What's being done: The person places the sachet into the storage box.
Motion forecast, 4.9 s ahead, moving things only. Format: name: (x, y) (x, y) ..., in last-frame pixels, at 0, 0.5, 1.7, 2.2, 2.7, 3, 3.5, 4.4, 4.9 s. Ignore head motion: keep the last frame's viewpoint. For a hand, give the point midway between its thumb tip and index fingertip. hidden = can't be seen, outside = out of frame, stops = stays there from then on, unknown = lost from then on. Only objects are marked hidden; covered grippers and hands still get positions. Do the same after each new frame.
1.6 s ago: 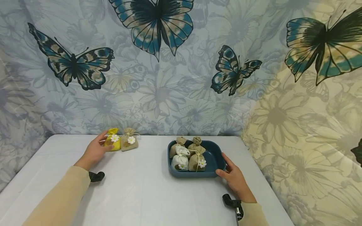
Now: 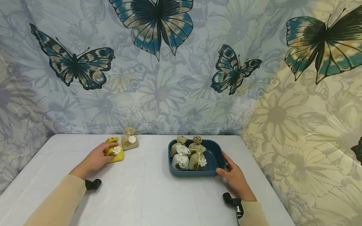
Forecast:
yellow sachet with white flower: (115, 151) (116, 157) (178, 145) (203, 143) (208, 141) (213, 140) (214, 140) (212, 150) (212, 150)
left hand: (120, 151) (122, 157) (184, 144) (210, 142) (215, 140) (220, 139) (220, 139) (215, 138) (189, 129)

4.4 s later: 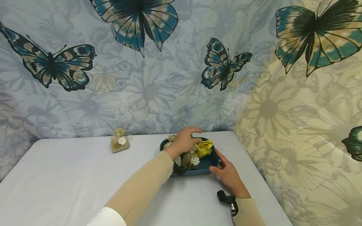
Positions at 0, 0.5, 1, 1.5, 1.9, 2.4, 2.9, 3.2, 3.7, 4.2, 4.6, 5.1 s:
beige burlap sachet with white flower: (120, 142) (120, 142) (120, 142) (120, 142) (119, 143) (121, 145) (122, 148) (121, 149) (121, 146) (150, 143) (180, 149) (203, 154)
left hand: (207, 136) (180, 128) (141, 126) (121, 135) (123, 139) (126, 144) (127, 148) (125, 147) (125, 143) (155, 141) (186, 147) (210, 153)

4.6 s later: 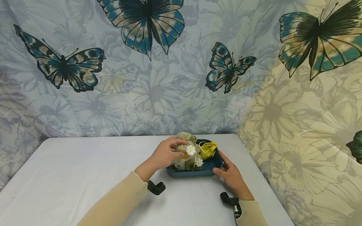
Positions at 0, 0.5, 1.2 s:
beige burlap sachet with white flower: (186, 149) (207, 155) (210, 158)
left hand: (191, 148) (213, 155) (217, 161)

